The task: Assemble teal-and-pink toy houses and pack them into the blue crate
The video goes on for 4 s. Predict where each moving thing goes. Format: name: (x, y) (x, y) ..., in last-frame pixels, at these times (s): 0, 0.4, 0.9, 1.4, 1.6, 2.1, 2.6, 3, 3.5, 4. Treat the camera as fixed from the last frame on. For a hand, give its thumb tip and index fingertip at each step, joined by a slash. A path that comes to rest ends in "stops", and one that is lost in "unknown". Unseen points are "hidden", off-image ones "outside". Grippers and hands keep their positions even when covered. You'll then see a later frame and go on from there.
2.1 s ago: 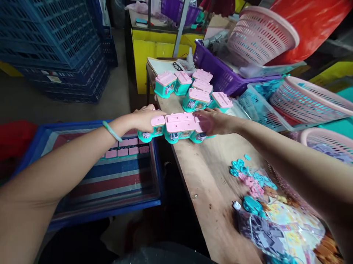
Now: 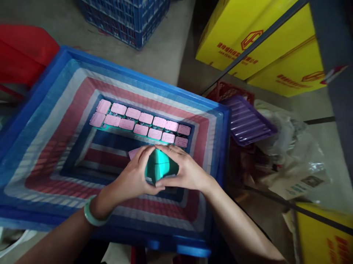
teal toy house with pink roof: (160, 166) (161, 172) (156, 246) outside outside outside outside outside hidden (142, 212)
left hand: (161, 184)/(158, 147) (163, 190)/(157, 150) outside/(148, 208) unknown
right hand: (156, 190)/(154, 146) (156, 196)/(154, 152) outside/(143, 211) unknown

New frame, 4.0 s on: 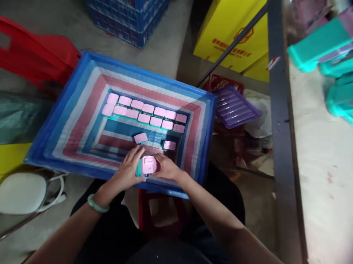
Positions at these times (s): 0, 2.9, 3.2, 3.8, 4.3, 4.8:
teal toy house with pink roof: (147, 166) hidden hidden hidden (165, 132) (165, 132)
teal toy house with pink roof: hidden hidden outside outside (259, 53) (131, 127)
teal toy house with pink roof: hidden outside outside outside (328, 85) (139, 133)

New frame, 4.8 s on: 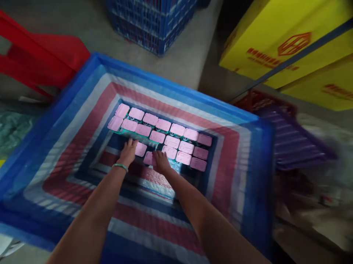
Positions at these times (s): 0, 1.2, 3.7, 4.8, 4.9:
teal toy house with pink roof: (140, 150) hidden (140, 142) stops
teal toy house with pink roof: (150, 158) hidden (152, 147) stops
left hand: (140, 150)/(139, 141) (266, 125)/(228, 99) (122, 135)/(120, 133) (122, 132)/(113, 127) (121, 135)/(113, 128)

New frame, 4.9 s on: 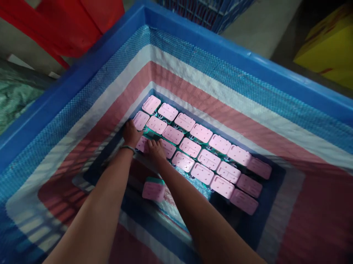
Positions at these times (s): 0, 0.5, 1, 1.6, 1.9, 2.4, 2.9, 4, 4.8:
teal toy house with pink roof: (140, 121) (135, 126) (139, 120) (132, 128) (124, 147) (127, 145) (119, 156) (119, 156) (124, 159)
teal toy house with pink roof: (143, 144) (142, 143) (142, 145) (147, 136) stops
left hand: (144, 132)/(135, 122) (137, 133)/(131, 127) (142, 130)/(134, 118) (136, 137)/(121, 124) (130, 154)/(115, 147) (140, 148)/(130, 136) (147, 148)/(145, 136) (138, 136)/(135, 134) (127, 162)/(125, 157)
right hand: (146, 153)/(147, 141) (145, 152)/(146, 141) (147, 151)/(147, 143) (150, 146)/(152, 137) (150, 145)/(147, 133) (148, 150)/(151, 135) (156, 140)/(154, 133) (155, 147)/(152, 141) (146, 182)/(141, 167)

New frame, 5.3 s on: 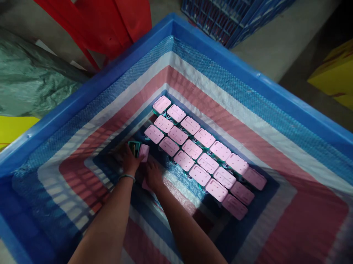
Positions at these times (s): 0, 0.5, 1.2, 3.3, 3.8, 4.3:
teal toy house with pink roof: (139, 152) (140, 152) (135, 153) (135, 155) (123, 149) (139, 129)
left hand: (142, 154)/(127, 143) (136, 151)/(132, 146) (132, 149)/(132, 148) (132, 145)/(129, 142) (129, 146)/(124, 142) (141, 138)/(131, 127)
right hand: (147, 173)/(144, 162) (147, 151)/(148, 150) (142, 155)/(142, 153) (138, 149)/(141, 147) (141, 165)/(143, 163) unknown

